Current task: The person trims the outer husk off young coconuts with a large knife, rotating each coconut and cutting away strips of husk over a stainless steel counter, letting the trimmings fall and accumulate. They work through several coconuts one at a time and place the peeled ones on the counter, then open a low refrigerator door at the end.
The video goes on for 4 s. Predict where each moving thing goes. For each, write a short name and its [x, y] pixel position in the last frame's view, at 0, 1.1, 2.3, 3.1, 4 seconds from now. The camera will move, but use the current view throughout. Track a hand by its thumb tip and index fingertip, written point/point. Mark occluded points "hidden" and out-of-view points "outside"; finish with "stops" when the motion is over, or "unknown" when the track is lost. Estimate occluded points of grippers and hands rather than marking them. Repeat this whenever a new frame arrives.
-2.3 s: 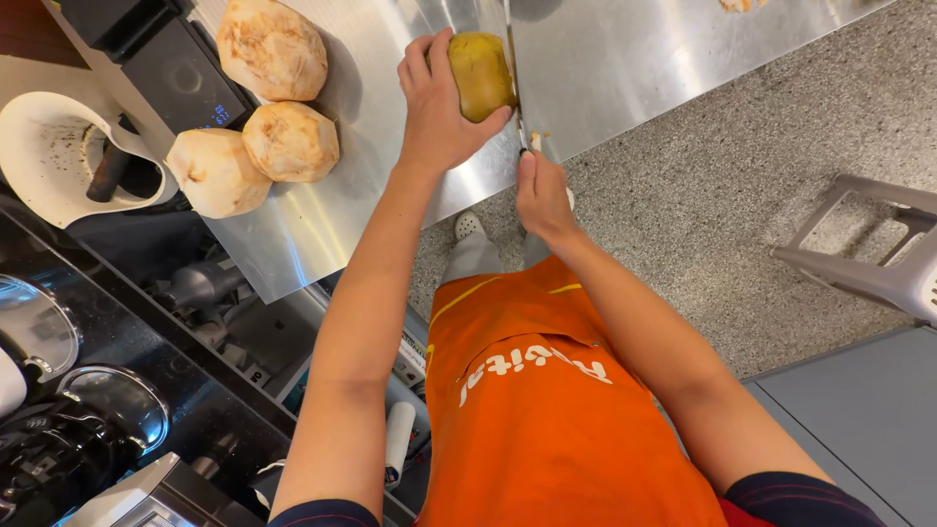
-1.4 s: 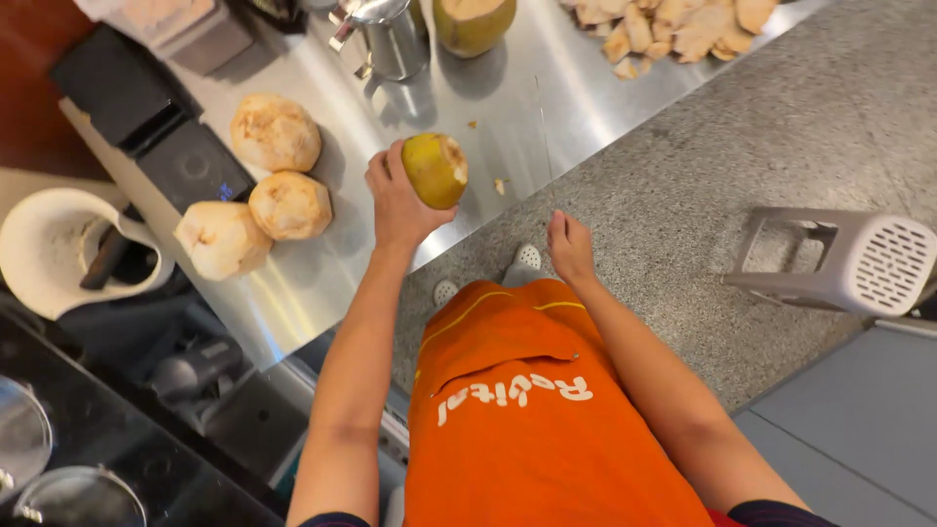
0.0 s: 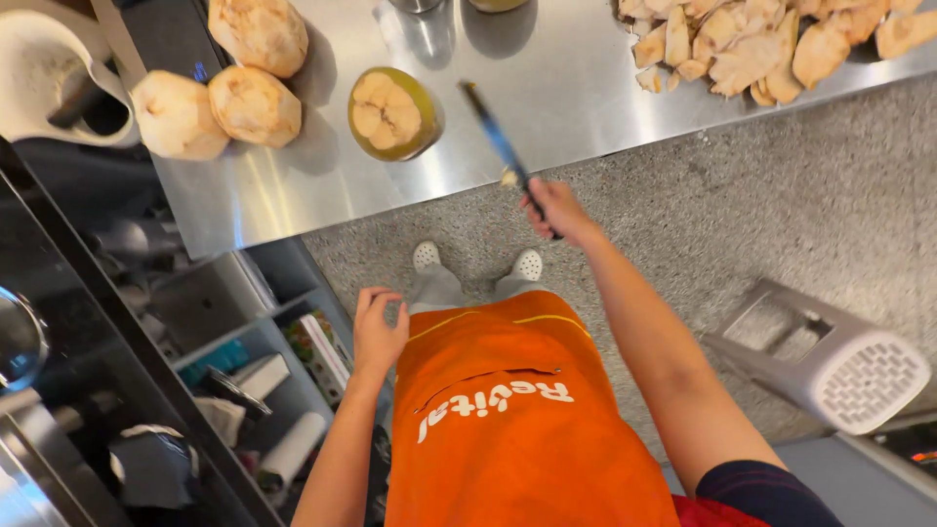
large black-handled knife: [508, 155] [591, 133] [658, 44] [649, 39] outside
small coconut husk scrap: [508, 177] [508, 177] [664, 90] hidden hidden
left hand: [404, 305]/[399, 298] [505, 168]/[503, 162] [567, 184]/[561, 181] [587, 174]/[581, 171] [702, 132]/[689, 135]
right hand: [534, 178]/[527, 204] [624, 153]/[616, 180] [681, 72]/[668, 104] [661, 72]/[648, 101] [754, 63]/[768, 52]

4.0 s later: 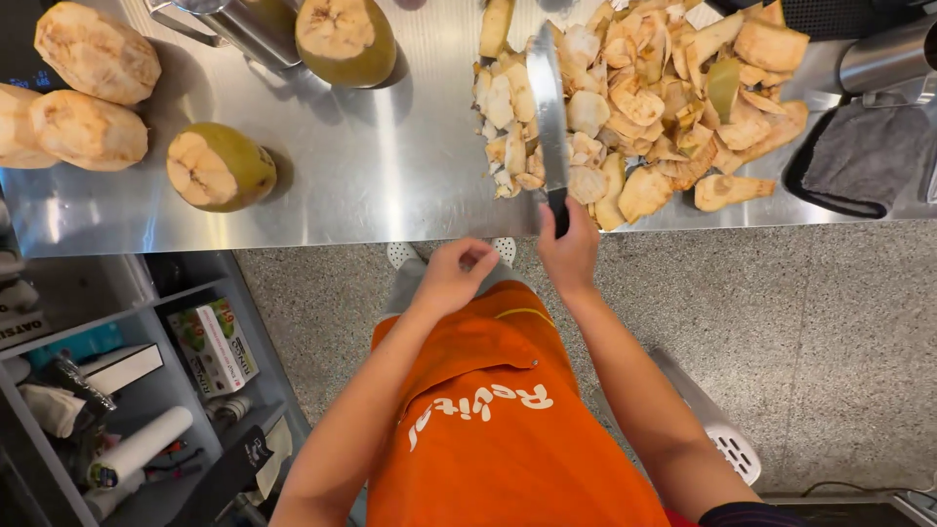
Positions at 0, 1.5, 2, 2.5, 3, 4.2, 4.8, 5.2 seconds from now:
large black-handled knife: [550, 132] [382, 247] [373, 261] [325, 225] [182, 228] [181, 209] [225, 229] [304, 238]
pale peeled coconut: [21, 127] [21, 127] [21, 127] [21, 127] [21, 127] [1, 122] [5, 130] [5, 130]
left hand: [494, 257]/[491, 254] [206, 244]/[177, 214] [238, 213]/[170, 176] [220, 252]/[159, 221] [257, 332]/[259, 318] [31, 164]/outside [172, 296]/[173, 300] [104, 207]/[101, 185]
right hand: [543, 207]/[560, 199] [377, 287]/[382, 302] [371, 305]/[377, 312] [338, 284]/[341, 287] [228, 282]/[243, 282] [178, 281]/[194, 276] [203, 289]/[217, 283] [273, 296]/[280, 300]

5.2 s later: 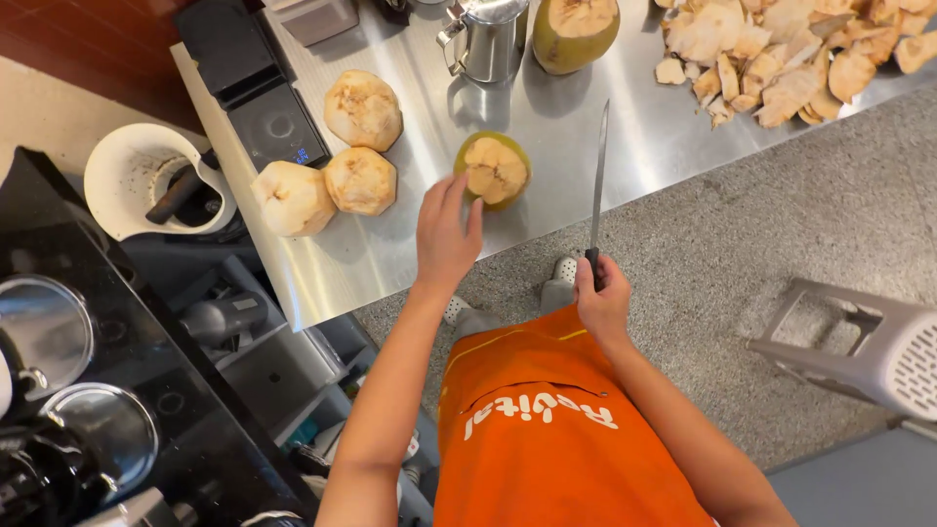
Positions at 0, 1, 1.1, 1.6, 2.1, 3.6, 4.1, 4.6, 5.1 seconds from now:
large black-handled knife: [599, 198] [743, 116] [742, 127] [714, 94] [663, 74] [681, 60] [600, 76] [637, 112] [650, 215]
taller green coconut with cut top: [574, 31] [584, 26] [583, 19] [600, 66] [623, 98] [583, 132] [586, 160] [549, 127] [549, 127]
left hand: [475, 200]/[466, 183] [647, 52]/[567, 15] [653, 19]/[559, 4] [641, 68]/[565, 32] [669, 124]/[615, 64] [619, 150]/[553, 130] [621, 185]/[549, 169] [574, 230]/[569, 239] [552, 353]/[542, 356]
right hand: [581, 263]/[580, 269] [732, 187]/[726, 198] [732, 193]/[727, 203] [729, 156]/[722, 160] [722, 109]/[715, 122] [707, 112]/[703, 140] [628, 127]/[622, 148] [649, 162]/[638, 185] [660, 263]/[672, 263]

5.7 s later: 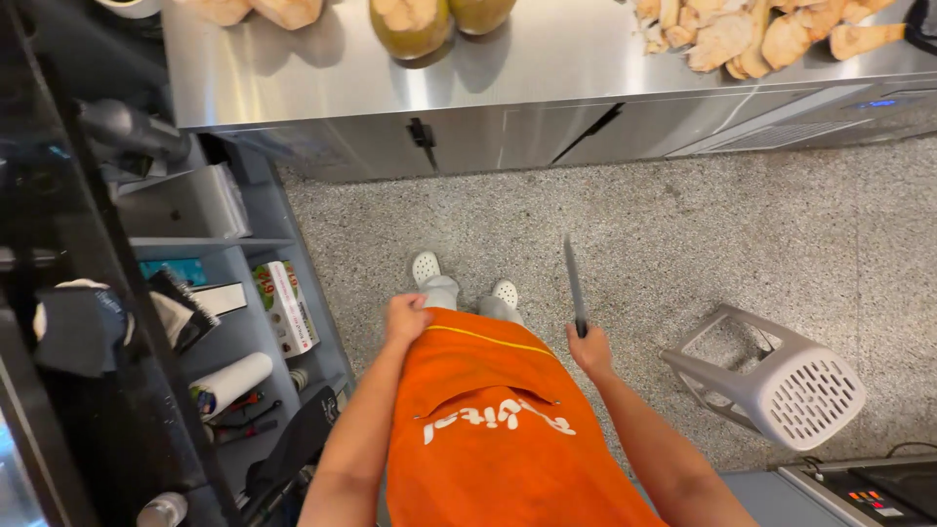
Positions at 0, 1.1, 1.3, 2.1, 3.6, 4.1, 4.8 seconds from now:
large black-handled knife: [575, 287] [422, 252] [432, 256] [495, 253] [413, 209] [404, 192] [540, 173]
stainless steel refrigerator door: [344, 151] [344, 151] [344, 151] [346, 159] [287, 235] [287, 235] [300, 215]
left hand: [423, 306]/[424, 301] [321, 352]/[328, 343] [316, 347]/[313, 348] [388, 150]/[421, 151] [337, 310]/[345, 313] [373, 270]/[364, 262] [361, 295]/[352, 277]
right hand: [567, 330]/[580, 344] [414, 293]/[417, 309] [420, 288]/[420, 302] [488, 260]/[499, 270] [417, 242]/[425, 246] [414, 231]/[424, 234] [532, 227]/[537, 223]

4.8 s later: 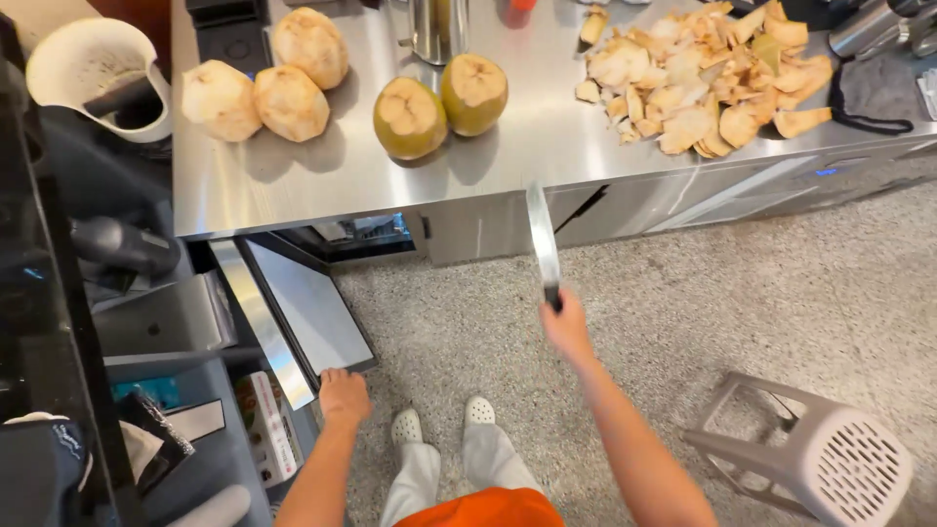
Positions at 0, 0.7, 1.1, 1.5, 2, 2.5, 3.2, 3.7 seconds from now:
large black-handled knife: [545, 249] [563, 106] stops
stainless steel refrigerator door: [293, 315] [294, 314] [280, 335] [247, 299] stops
stainless steel refrigerator door: [498, 227] [498, 227] [498, 227] [498, 226] [498, 224] [534, 260] [522, 261] [522, 261]
left hand: [361, 399]/[350, 379] [371, 395]/[358, 380] [343, 378]/[326, 383] [341, 244]/[347, 253] [417, 257]/[418, 259] [519, 324]/[507, 305] [318, 189]/[297, 172] [245, 108]/[172, 99]
right hand: [544, 304]/[548, 299] [458, 260]/[462, 258] [313, 187]/[330, 152] [338, 208]/[341, 203] [436, 256]/[442, 246] [497, 375]/[499, 366] [375, 239]/[379, 230] [262, 124]/[304, 78]

